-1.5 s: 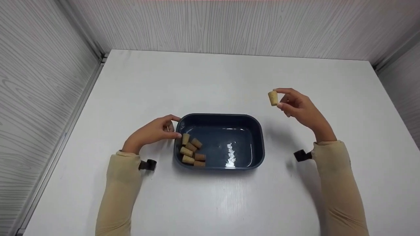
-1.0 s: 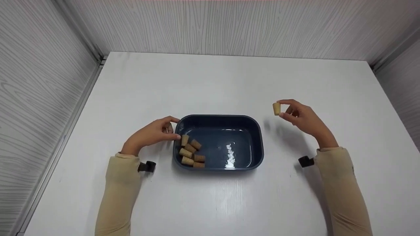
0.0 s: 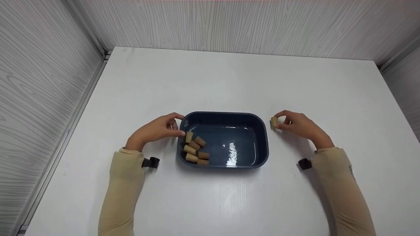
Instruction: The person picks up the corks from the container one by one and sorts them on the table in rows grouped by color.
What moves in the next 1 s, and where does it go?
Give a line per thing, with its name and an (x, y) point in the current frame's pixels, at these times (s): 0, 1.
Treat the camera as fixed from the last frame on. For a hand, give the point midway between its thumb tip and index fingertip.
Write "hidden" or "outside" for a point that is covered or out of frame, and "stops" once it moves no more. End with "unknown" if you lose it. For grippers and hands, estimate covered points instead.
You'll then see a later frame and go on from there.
right hand: (273, 119) (277, 111)

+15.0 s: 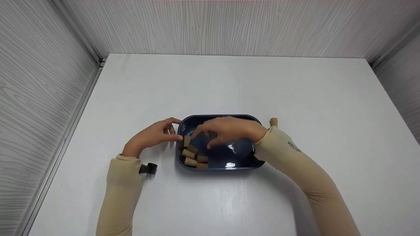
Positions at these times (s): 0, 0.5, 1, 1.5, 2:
dark brown cork: (203, 159) (203, 159) (203, 158) (203, 159) (206, 148)
right hand: (199, 139) (201, 152) (201, 156) (201, 154) (203, 144)

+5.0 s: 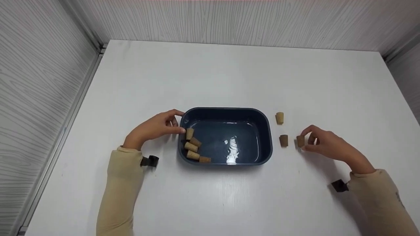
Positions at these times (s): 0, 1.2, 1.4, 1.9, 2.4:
right hand: (299, 140) (304, 133) (307, 126) (293, 114) (268, 104)

